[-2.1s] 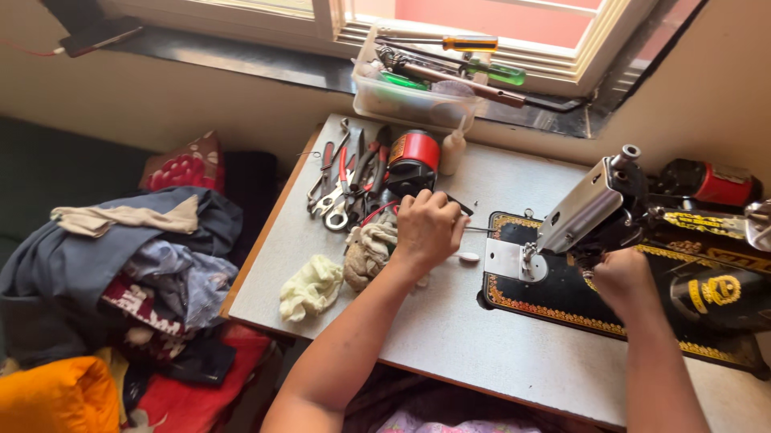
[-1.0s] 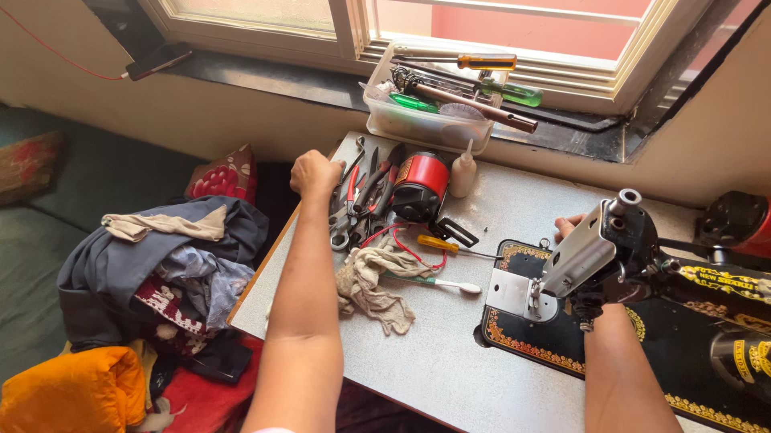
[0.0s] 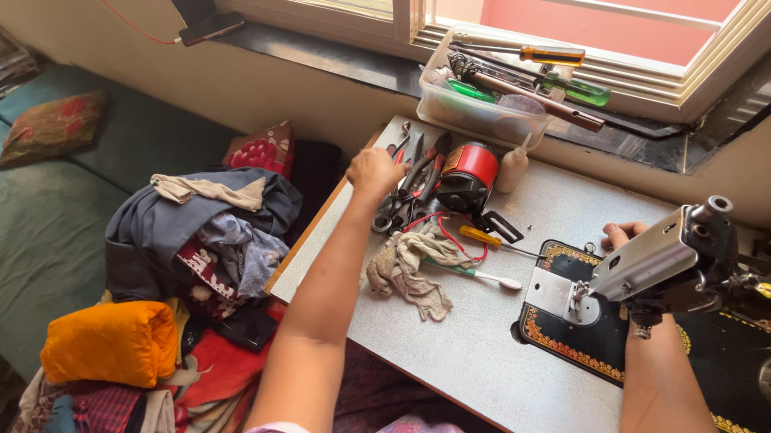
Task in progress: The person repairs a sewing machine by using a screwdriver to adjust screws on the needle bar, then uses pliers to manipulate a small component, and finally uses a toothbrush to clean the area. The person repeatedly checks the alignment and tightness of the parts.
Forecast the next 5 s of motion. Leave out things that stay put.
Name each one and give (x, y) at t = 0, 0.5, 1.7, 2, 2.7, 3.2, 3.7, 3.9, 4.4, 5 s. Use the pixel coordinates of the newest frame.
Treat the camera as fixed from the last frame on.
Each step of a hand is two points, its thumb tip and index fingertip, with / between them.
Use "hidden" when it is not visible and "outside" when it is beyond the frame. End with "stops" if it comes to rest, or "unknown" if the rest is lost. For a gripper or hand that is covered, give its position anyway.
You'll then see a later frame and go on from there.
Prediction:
red-handled cutting pliers: (396, 156) (390, 151) (593, 251) (576, 256) (531, 275) (540, 303) (578, 306) (576, 311) (564, 320) (567, 320)
left hand: (407, 169)/(384, 166) (395, 163)/(395, 172) (582, 290)/(582, 282) (584, 300)/(582, 291) (523, 290)/(553, 273) (512, 308)/(529, 298) (581, 337)/(600, 328) (577, 324)/(596, 307) (583, 335)/(594, 317) (579, 362)/(570, 292)
right hand: (611, 225)/(610, 233) (605, 224)/(606, 232) (563, 247)/(619, 137) (584, 212)/(579, 207) (551, 248)/(560, 227) (528, 374)/(525, 351) (550, 359)/(548, 331) (566, 364)/(555, 340) (558, 368)/(555, 347) (766, 367)/(728, 359)

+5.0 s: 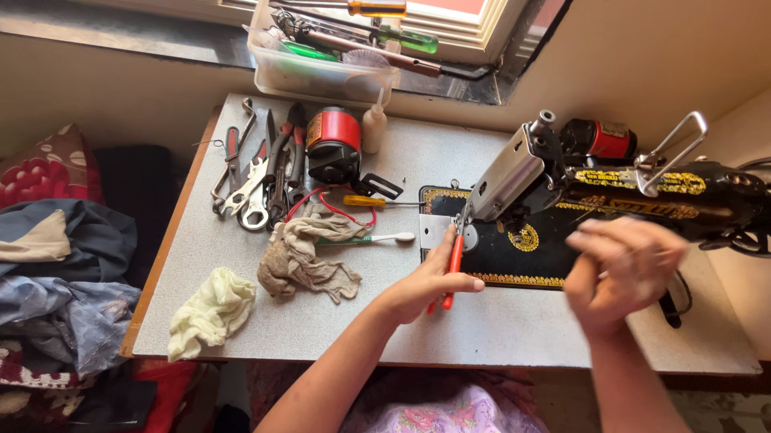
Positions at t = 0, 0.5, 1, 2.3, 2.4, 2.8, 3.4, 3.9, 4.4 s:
red-handled cutting pliers: (455, 255) (447, 253) (468, 257) (435, 251) (431, 246) (418, 244) (416, 210) stops
left hand: (476, 286)/(447, 231) (462, 283)/(457, 225) (494, 292)/(466, 221) (450, 267)/(459, 241) (441, 264)/(456, 243) (412, 268)/(431, 213) (393, 226)/(437, 194) (407, 216)/(439, 193) (397, 226)/(437, 195)
right hand: (594, 237)/(574, 240) (590, 138)/(570, 144) (567, 137)/(556, 138) (575, 138)/(560, 136) (577, 138)/(561, 137) (573, 139)/(560, 138) stops

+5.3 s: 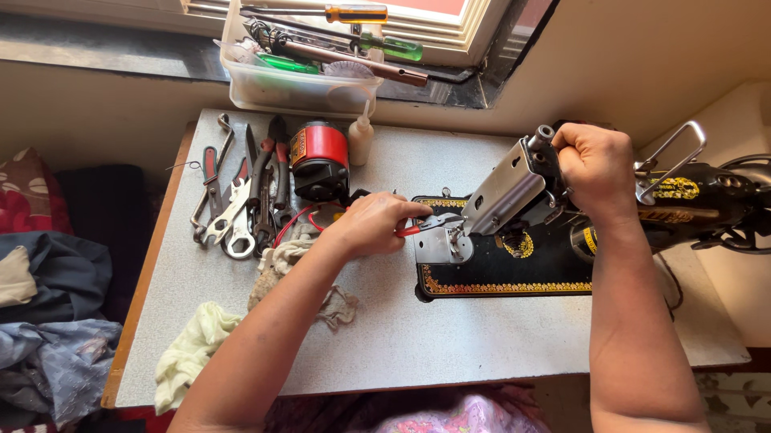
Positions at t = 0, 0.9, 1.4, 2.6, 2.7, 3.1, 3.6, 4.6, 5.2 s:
red-handled cutting pliers: (417, 226) (415, 230) (407, 225) (404, 218) (404, 217) (402, 216) (405, 215) (408, 229) (374, 242)
left hand: (396, 236)/(429, 212) (406, 250)/(427, 212) (406, 235)/(428, 206) (401, 223)/(426, 203) (401, 222)/(427, 203) (405, 219)/(430, 203) (407, 216)/(432, 201) (410, 255)/(431, 234) (389, 258)/(387, 213)

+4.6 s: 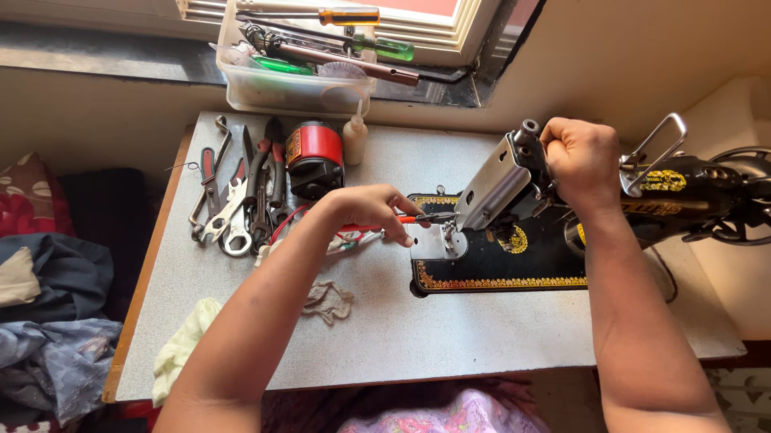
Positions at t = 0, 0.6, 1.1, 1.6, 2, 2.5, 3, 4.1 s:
red-handled cutting pliers: (404, 220) (370, 233) (345, 204) (382, 177) (384, 164) stops
green-handled screwdriver: (279, 66) (279, 66) (279, 66) (279, 66) (279, 66) (277, 72) (281, 37) (382, 269)
left hand: (407, 246)/(427, 226) (385, 249)/(384, 206) (318, 193)/(311, 166) (371, 146)/(368, 147) (382, 133)/(380, 134) (279, 71)/(278, 60) (268, 21)/(270, 10) (400, 275)/(368, 266)
right hand: (556, 142)/(545, 141) (560, 143)/(550, 143) (563, 143)/(552, 153) (566, 142)/(555, 147) (568, 140)/(558, 146) (569, 143)/(560, 147) (572, 144)/(562, 148) (401, 279)/(400, 286)

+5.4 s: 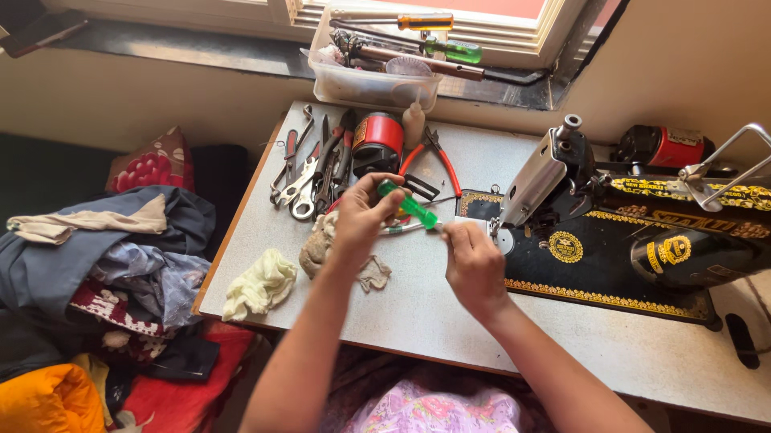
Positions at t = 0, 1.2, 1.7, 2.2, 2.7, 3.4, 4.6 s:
green-handled screwdriver: (417, 210) (421, 211) (380, 201) (388, 222) (427, 185) (432, 196) (429, 196)
left hand: (403, 189)/(404, 181) (407, 184)/(412, 176) (359, 162)/(357, 167) (383, 203)/(387, 199) (429, 171)/(434, 176) (434, 183)/(439, 189) (434, 185)/(441, 192)
right hand: (443, 233)/(447, 230) (438, 240)/(440, 264) (442, 238)/(421, 243) (470, 252)/(455, 262) (502, 230)/(521, 186) (499, 224)/(525, 182) (502, 231)/(517, 224)

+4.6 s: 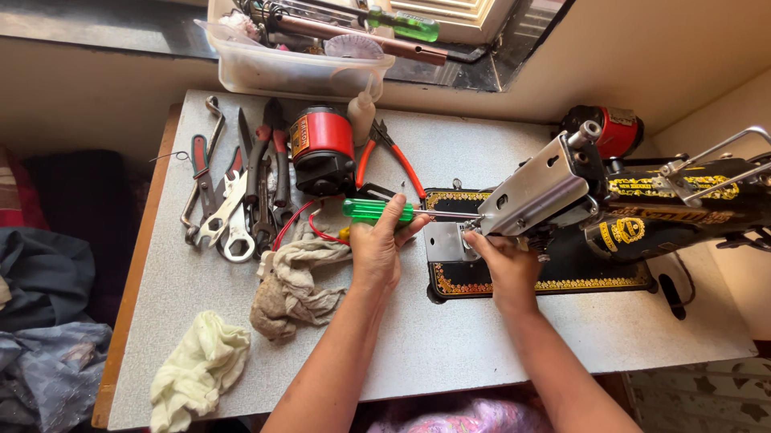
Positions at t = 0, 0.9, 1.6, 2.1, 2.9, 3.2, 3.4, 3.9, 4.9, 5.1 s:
green-handled screwdriver: (393, 212) (394, 204) (392, 222) (391, 227) (387, 223) (387, 222) (388, 223) (391, 233) (397, 243) (394, 243)
left hand: (399, 198)/(405, 204) (381, 194)/(350, 182) (399, 222)/(383, 217) (407, 247)/(384, 213) (390, 231)/(385, 208) (396, 229)/(386, 211) (395, 227)/(385, 200) (410, 246)/(385, 221) (409, 232)/(402, 237) (412, 260)/(394, 245)
right hand: (472, 239)/(484, 229) (463, 209)/(459, 206) (464, 211)/(457, 209) (459, 210)/(454, 212) (454, 212)/(450, 207) (453, 210)/(450, 208) (458, 210)/(452, 209) (458, 208)/(455, 213) (454, 213)/(450, 209) (447, 214)/(441, 212)

